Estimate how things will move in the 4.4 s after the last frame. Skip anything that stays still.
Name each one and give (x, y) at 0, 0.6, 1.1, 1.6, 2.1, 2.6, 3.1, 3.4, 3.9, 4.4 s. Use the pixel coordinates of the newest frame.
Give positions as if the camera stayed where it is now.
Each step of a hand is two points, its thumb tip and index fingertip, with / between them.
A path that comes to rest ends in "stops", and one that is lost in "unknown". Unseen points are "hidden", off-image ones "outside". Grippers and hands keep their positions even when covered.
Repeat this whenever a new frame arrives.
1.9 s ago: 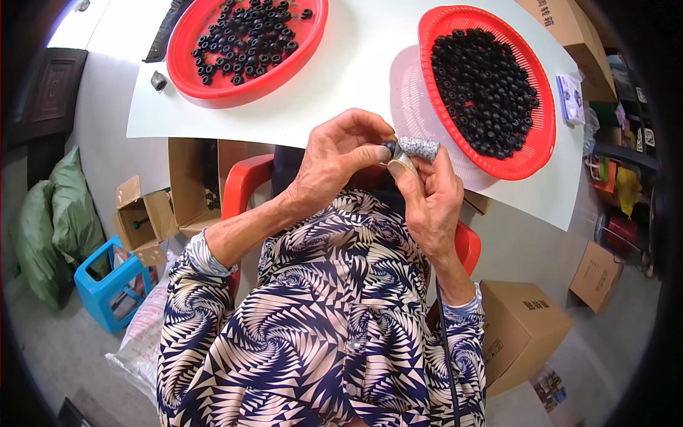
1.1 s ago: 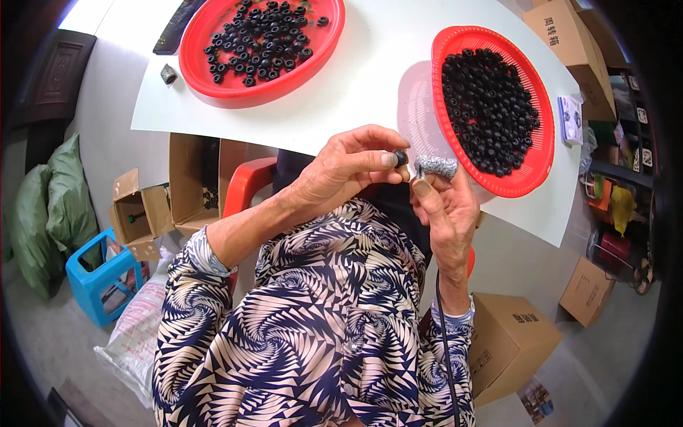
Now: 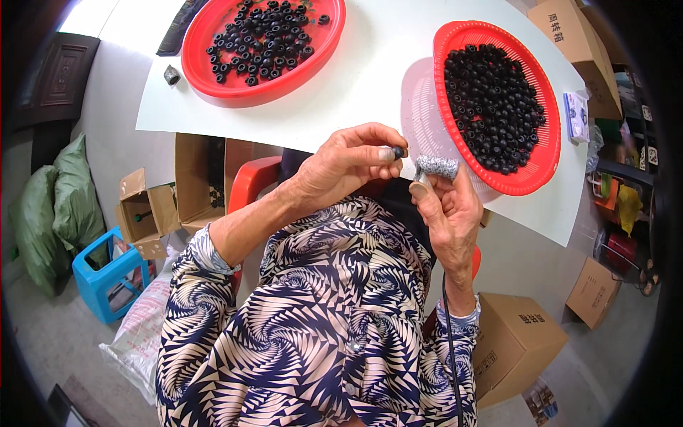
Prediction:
black plastic bead: (398, 153) (404, 160) (403, 160) (403, 163) (404, 164) (402, 165) (402, 165) (402, 164) (406, 164) (400, 154)
right hand: (415, 186)/(426, 173) (404, 189)/(420, 177) (400, 191)/(422, 180) (402, 190)/(422, 180) (401, 190)/(422, 180) (401, 191)/(421, 181) (400, 189)/(421, 181) (402, 188)/(420, 182) (414, 185)/(421, 172) (411, 184)/(422, 170)

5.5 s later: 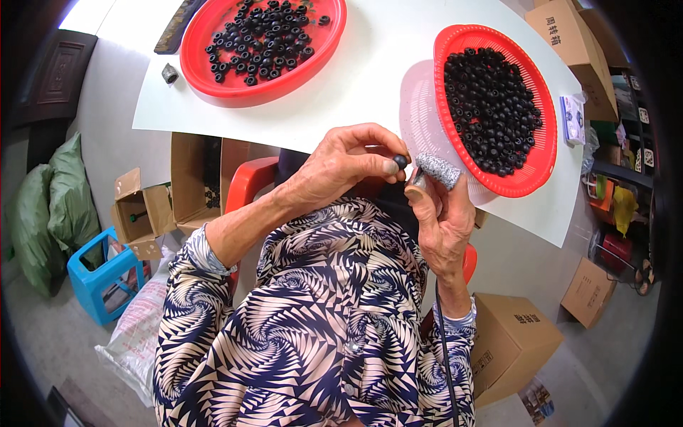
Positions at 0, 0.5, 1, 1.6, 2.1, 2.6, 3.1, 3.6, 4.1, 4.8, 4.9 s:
black plastic bead: (399, 162) (401, 165) (400, 166) (400, 167) (398, 165) (403, 159) (395, 151) (399, 159) (403, 170) (352, 99) (312, 78)
left hand: (391, 169)/(403, 157) (392, 171)/(402, 159) (393, 177)/(399, 162) (390, 176)/(399, 163) (390, 175)/(397, 162) (394, 170)/(403, 150) (386, 155)/(400, 141) (393, 169)/(404, 148) (394, 172)/(402, 167) (345, 101)/(359, 92) (306, 81)/(316, 73)
right hand: (410, 189)/(423, 167) (404, 191)/(421, 178) (401, 192)/(419, 183) (400, 190)/(418, 182) (398, 188)/(416, 180) (408, 184)/(419, 176) (418, 185)/(429, 176) (415, 183)/(426, 171) (419, 187)/(425, 174) (416, 186)/(425, 183) (416, 188)/(427, 185)

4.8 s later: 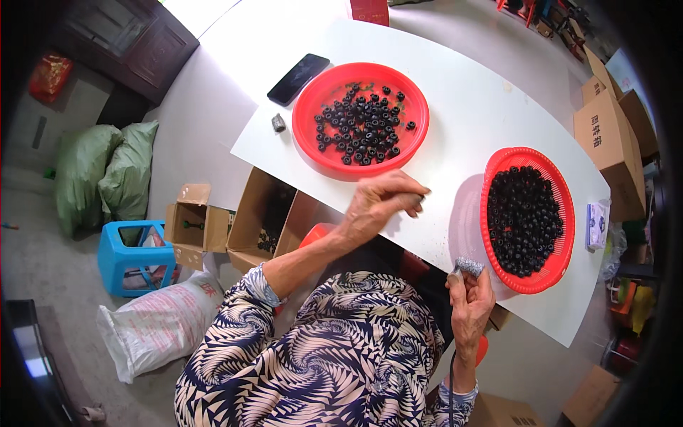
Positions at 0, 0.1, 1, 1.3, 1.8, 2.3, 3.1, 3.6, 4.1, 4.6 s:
small metal trimming blade: (458, 274) (457, 274) (452, 277) (447, 280) (445, 285) (438, 283) (448, 271) (459, 265) (452, 270) (449, 271)
black plastic bead: (420, 199) (396, 175) hidden hidden hidden hidden hidden hidden hidden hidden
black plastic bead: hidden hidden hidden hidden hidden (519, 200) (442, 237) (440, 243) (442, 251) (443, 253)
left hand: (415, 199)/(426, 194) (392, 176)/(400, 171) (357, 116)/(351, 113) (462, 140)/(464, 137) (503, 194)/(509, 193) (511, 200)/(519, 195) (436, 241)/(445, 234) (435, 244)/(444, 243) (435, 250)/(444, 247) (436, 252)/(445, 247)
right hand: (451, 275)/(459, 275) (451, 277)/(460, 276) (444, 278)/(453, 280) (435, 283)/(449, 273) (432, 287)/(448, 282) (428, 288)/(443, 281) (440, 272)/(451, 271) (453, 268)/(462, 259) (445, 274)/(458, 264) (439, 273)/(455, 265)

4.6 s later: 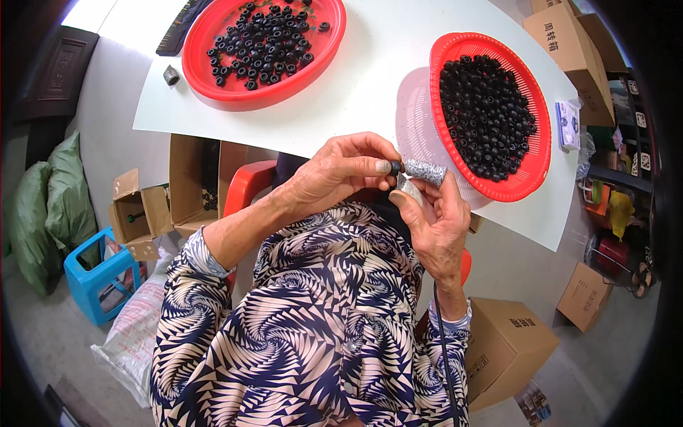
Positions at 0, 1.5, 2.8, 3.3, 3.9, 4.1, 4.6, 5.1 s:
small metal trimming blade: (408, 188) hidden (405, 185) (409, 180) (421, 178) (419, 180) (414, 181) (411, 183)

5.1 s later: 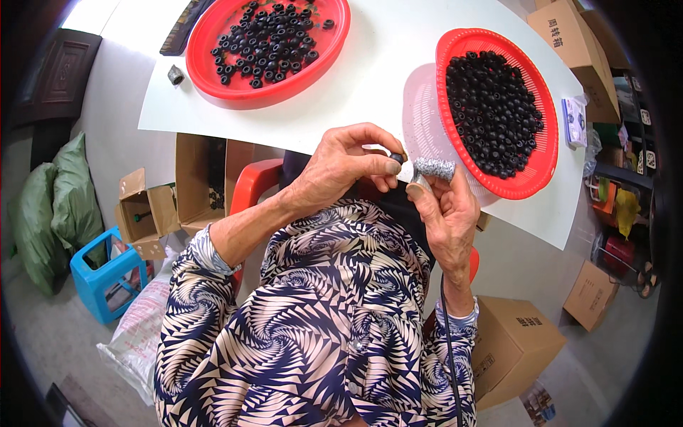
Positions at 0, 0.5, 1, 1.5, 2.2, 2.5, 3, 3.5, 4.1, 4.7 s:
small metal trimming blade: (417, 180) (418, 181) (414, 182) (413, 183) (422, 181) (438, 177) (434, 176) (429, 179) (425, 181) (417, 190)
black plastic bead: (396, 160) (401, 159) (405, 165) (404, 168) (404, 166) (402, 159) (399, 159) (402, 165) (369, 119) hidden
left hand: (389, 170)/(397, 156) (391, 156)/(403, 149) (393, 169)/(404, 155) (392, 178)/(402, 160) (394, 174)/(404, 160) (393, 160)/(405, 150) (391, 157)/(404, 150) (393, 159)/(400, 159) (363, 114)/(368, 109) (380, 36)/(383, 24)
right hand: (412, 186)/(421, 173) (411, 187)/(422, 172) (403, 189)/(421, 176) (400, 189)/(422, 180) (413, 184)/(426, 175) (429, 183)/(442, 177) (427, 180)/(437, 171) (424, 185)/(431, 169) (420, 186)/(430, 182) (398, 203)/(413, 183)

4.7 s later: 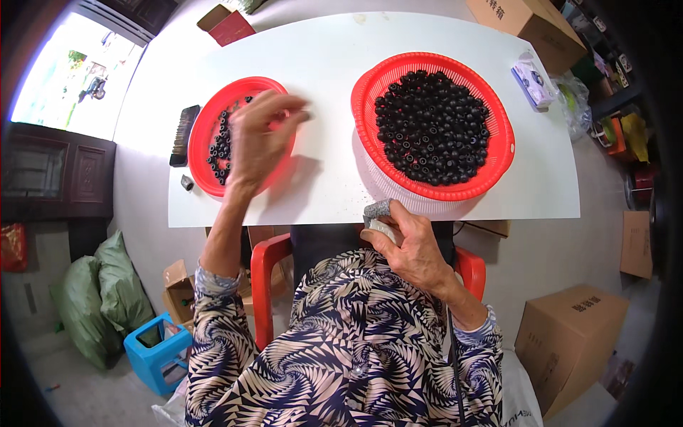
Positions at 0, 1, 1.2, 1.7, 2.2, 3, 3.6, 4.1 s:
small metal trimming blade: (379, 226) (372, 232) (380, 225) (386, 216) (377, 211) (371, 215) stops
black plastic bead: hidden (389, 112) (348, 159) (349, 193) (356, 197) (361, 202) stops
left hand: (303, 116)/(302, 106) (382, 119)/(397, 106) (338, 165)/(353, 150) (341, 197)/(354, 185) (349, 202)/(360, 190) (354, 208)/(364, 194) stops
right hand: (365, 242)/(373, 222) (361, 242)/(371, 224) (372, 234)/(379, 219) (376, 222)/(387, 209) (370, 219)/(384, 202) (362, 222)/(380, 206) stops

